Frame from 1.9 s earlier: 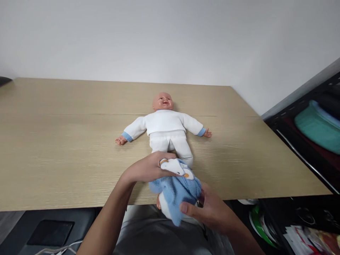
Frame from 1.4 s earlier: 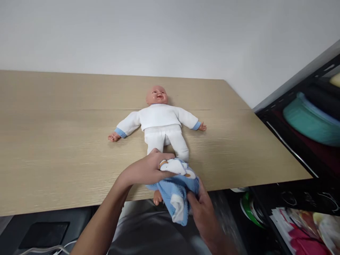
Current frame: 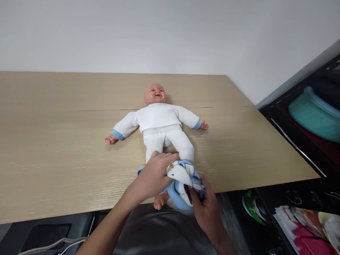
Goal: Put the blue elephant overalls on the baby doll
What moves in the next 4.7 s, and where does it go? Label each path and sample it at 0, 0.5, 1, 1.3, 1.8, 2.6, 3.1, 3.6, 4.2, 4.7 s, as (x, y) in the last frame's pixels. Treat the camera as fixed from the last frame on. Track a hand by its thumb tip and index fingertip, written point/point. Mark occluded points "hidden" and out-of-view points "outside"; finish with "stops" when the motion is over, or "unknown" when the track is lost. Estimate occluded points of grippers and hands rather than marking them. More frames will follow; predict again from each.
blue elephant overalls: (182, 183) (183, 180) (181, 185) (181, 183) (179, 175) (177, 170) (175, 177) (175, 169) (175, 165) (169, 159)
left hand: (175, 172)/(175, 174) (179, 172)/(170, 175) (178, 192)/(175, 171) (169, 175)/(171, 176) (169, 170)/(177, 163) (175, 194)/(173, 157) (168, 173)/(168, 164) (173, 165)/(174, 157) (155, 166)/(151, 166) (155, 153)/(150, 153)
right hand: (190, 183)/(186, 181) (192, 180)/(193, 167) (178, 184)/(192, 163) (193, 181)/(189, 166) (185, 183)/(194, 166) (184, 173)/(191, 162) (190, 178)/(189, 167) (199, 149)/(193, 154) (190, 139)/(190, 145) (182, 143)/(181, 139)

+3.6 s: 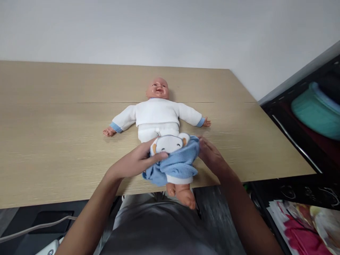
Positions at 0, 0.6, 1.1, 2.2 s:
blue elephant overalls: (172, 161) (173, 158) (167, 152) (164, 139)
left hand: (171, 157)/(172, 149) (153, 158)/(150, 158) (153, 146)/(148, 146) unknown
right hand: (197, 142)/(190, 147) (188, 133)/(188, 139) (180, 136)/(180, 132) (177, 113)/(177, 117)

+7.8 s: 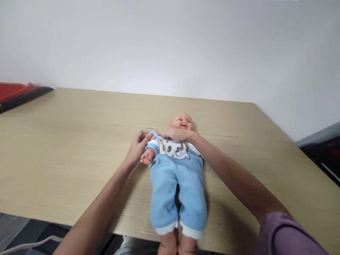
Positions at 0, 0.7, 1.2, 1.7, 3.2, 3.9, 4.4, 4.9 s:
blue elephant overalls: (177, 177) (176, 179) (179, 181) stops
baby doll in white clothes: (176, 165) (177, 166) (178, 168) stops
left hand: (153, 133)/(151, 136) (153, 155)/(146, 152) (142, 153)/(136, 151) (140, 154)/(136, 150) (215, 156)/(212, 153) (205, 141)/(203, 143) (198, 138)/(198, 139) (199, 139)/(200, 139)
right hand: (157, 139)/(156, 141) (159, 131)/(158, 131) (165, 135)/(171, 138) (200, 165)/(200, 164) (206, 161)/(203, 158) (206, 145)/(206, 147) unknown

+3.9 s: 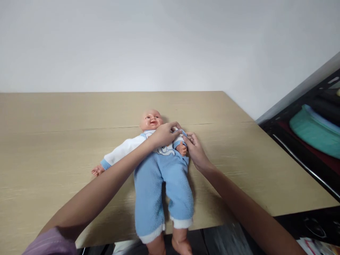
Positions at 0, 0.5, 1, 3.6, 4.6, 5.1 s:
blue elephant overalls: (163, 176) (164, 176) (164, 176) (169, 182) (178, 182) (161, 193)
baby doll in white clothes: (161, 163) (162, 162) (162, 163) (165, 166) (178, 163) (162, 166)
left hand: (181, 132)/(180, 134) (175, 130)/(176, 131) (176, 131)/(178, 131) (174, 127)/(172, 124) (204, 136)/(208, 125) (153, 125)/(153, 121)

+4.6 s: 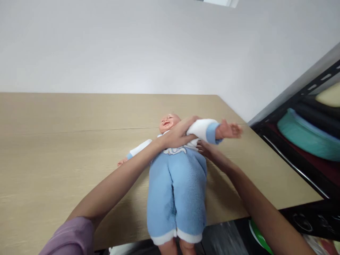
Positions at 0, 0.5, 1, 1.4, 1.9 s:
blue elephant overalls: (176, 183) (160, 193) (143, 197) (138, 193) (129, 193)
baby doll in white clothes: (176, 163) (160, 166) (147, 170) (143, 166) (135, 165)
left hand: (201, 137)/(204, 126) (152, 126)/(151, 122) (129, 130)/(135, 126) (123, 126)/(133, 122) (118, 128)/(127, 125)
right hand: (197, 139)/(196, 144) (177, 148)/(178, 147) (156, 170)/(165, 149) (153, 155)/(152, 154) (134, 150)/(143, 146)

